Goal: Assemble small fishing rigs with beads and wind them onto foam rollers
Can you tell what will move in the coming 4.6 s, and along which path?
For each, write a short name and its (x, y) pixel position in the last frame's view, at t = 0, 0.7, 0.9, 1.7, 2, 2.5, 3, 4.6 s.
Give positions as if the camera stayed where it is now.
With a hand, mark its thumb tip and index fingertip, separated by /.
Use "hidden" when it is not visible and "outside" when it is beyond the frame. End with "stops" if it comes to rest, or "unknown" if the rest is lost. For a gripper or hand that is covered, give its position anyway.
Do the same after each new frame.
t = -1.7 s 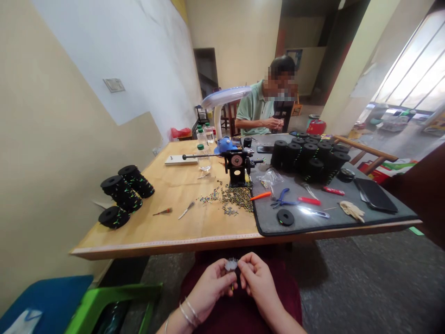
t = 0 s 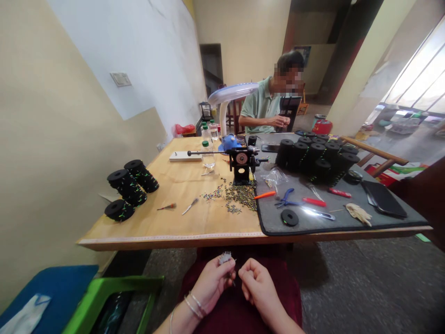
grey fan-shaped bunch of threaded beads: (225, 258) (226, 258) (226, 258) (230, 263) (230, 264) (229, 264) (222, 267) (195, 213)
thin fishing line rig with beads: (234, 280) (235, 281) (235, 281) (238, 267) (239, 268) (243, 268) (236, 274) hidden
left hand: (238, 260)/(232, 264) (238, 260)/(233, 264) (238, 260)/(233, 265) (242, 265)/(236, 271) (242, 266)/(236, 272) (242, 268)/(239, 273) (239, 272)/(232, 276) (195, 215)/(197, 210)
right hand: (238, 265)/(243, 277) (238, 265)/(243, 276) (238, 265)/(243, 276) (239, 258)/(241, 265) (239, 258)/(241, 268) (243, 256)/(245, 265) (237, 277)/(238, 284) unknown

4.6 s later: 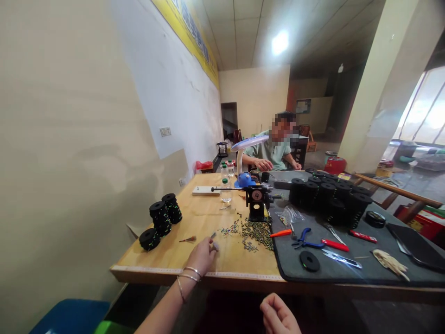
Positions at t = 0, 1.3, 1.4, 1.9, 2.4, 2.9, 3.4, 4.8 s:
silver thread snips: (342, 259) (338, 259) (334, 257) (314, 295) (270, 312) (268, 308) (309, 275) (326, 258)
thin fishing line rig with beads: hidden hidden hidden (267, 318) (266, 330) (267, 329) hidden (218, 281)
left hand: (214, 250)/(216, 244) (261, 289)/(259, 298) (259, 286)/(257, 299) (263, 302)/(259, 314) (266, 309)/(262, 324) (269, 315)/(264, 328) (268, 313)/(264, 327) (206, 276)/(208, 279)

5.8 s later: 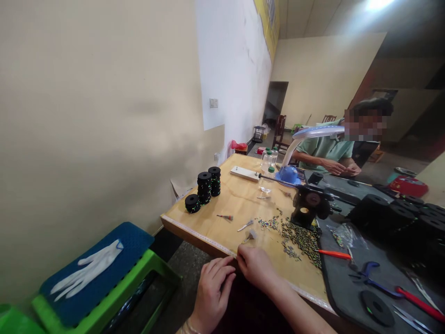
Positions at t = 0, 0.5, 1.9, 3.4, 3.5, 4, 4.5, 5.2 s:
thin fishing line rig with beads: (236, 259) (235, 255) (250, 266) (313, 313) (314, 314) (319, 309) (332, 315) (323, 308)
left hand: (230, 276)/(236, 272) (229, 275)/(236, 256) (240, 268)/(244, 258) (309, 297)/(293, 301) (311, 297)/(295, 303) (318, 298)/(302, 300) (333, 309)/(312, 308) (331, 302)/(311, 303)
right hand: (240, 255)/(240, 260) (239, 255)/(239, 258) (262, 269)/(260, 272) (324, 323)/(320, 332) (325, 323)/(321, 332) (331, 328)/outside (344, 324)/(337, 321) (331, 327)/outside

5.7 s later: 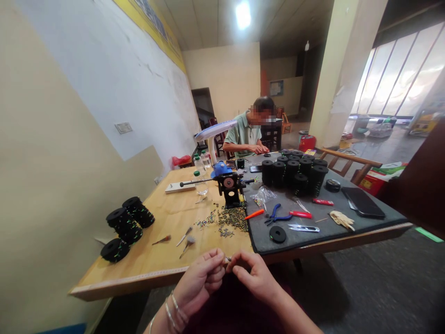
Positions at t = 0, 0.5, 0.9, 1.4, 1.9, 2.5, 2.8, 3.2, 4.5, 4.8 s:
right hand: (235, 268)/(230, 271) (234, 268)/(230, 274) (231, 269)/(228, 272) (232, 266)/(230, 273) (231, 271)/(228, 272) (227, 269)/(227, 261) (227, 264)/(229, 269) (229, 265)/(232, 276) (238, 266)/(233, 272) (229, 266)/(230, 268)

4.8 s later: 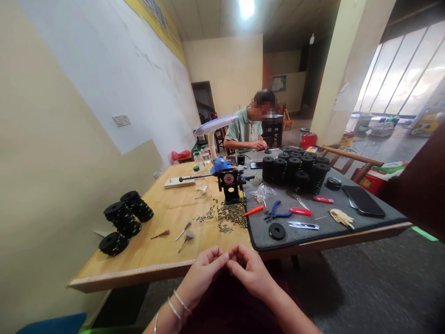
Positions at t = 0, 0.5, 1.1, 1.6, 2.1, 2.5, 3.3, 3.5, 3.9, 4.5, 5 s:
thin fishing line rig with beads: (229, 258) (228, 256) (227, 257) (222, 253) (212, 249) (199, 254) (181, 269) (178, 269) (175, 266) (176, 260) (186, 260)
left hand: (231, 253)/(223, 264) (230, 254)/(223, 262) (227, 252)/(220, 262) (214, 255)/(209, 265) (207, 249)/(208, 255) (195, 251)/(196, 257) (168, 282)/(176, 282) (167, 283)/(176, 279) (165, 283)/(173, 274) (171, 283)/(175, 261) (176, 283)/(179, 261)
right hand: (228, 262)/(229, 264) (230, 260)/(231, 266) (230, 258)/(228, 267) (232, 248)/(233, 254) (217, 243)/(213, 240) (199, 252)/(200, 256) (189, 257)/(190, 262) (185, 258)/(186, 262) (180, 259)/(180, 263) (179, 259)/(181, 261) (196, 253)/(194, 258)

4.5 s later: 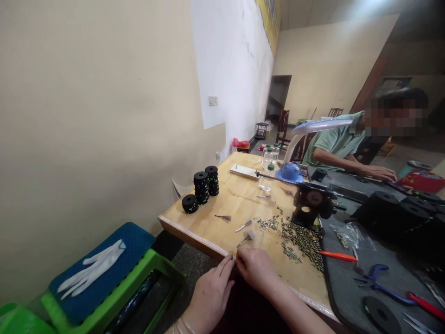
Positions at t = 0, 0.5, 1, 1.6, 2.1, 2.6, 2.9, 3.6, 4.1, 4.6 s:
black foam roller: (378, 313) (378, 313) (378, 313) (378, 313) (378, 313) (382, 318) (367, 321) (325, 300) (300, 266) (298, 276)
thin fishing line rig with beads: (235, 257) (245, 264) (250, 268) (256, 263) hidden hidden hidden (299, 297) (307, 302) (318, 307)
left hand: (229, 280)/(236, 260) (231, 283)/(237, 260) (231, 281)/(236, 260) (236, 273)/(236, 258) unknown
right hand: (239, 258)/(239, 262) (258, 266)/(255, 270) (268, 274)/(263, 276) (271, 268)/(270, 270) (357, 302)/(351, 299) (386, 322)/(394, 319) (382, 318)/(374, 305) (336, 300)/(319, 283) (314, 304)/(306, 312) (326, 318)/(324, 332)

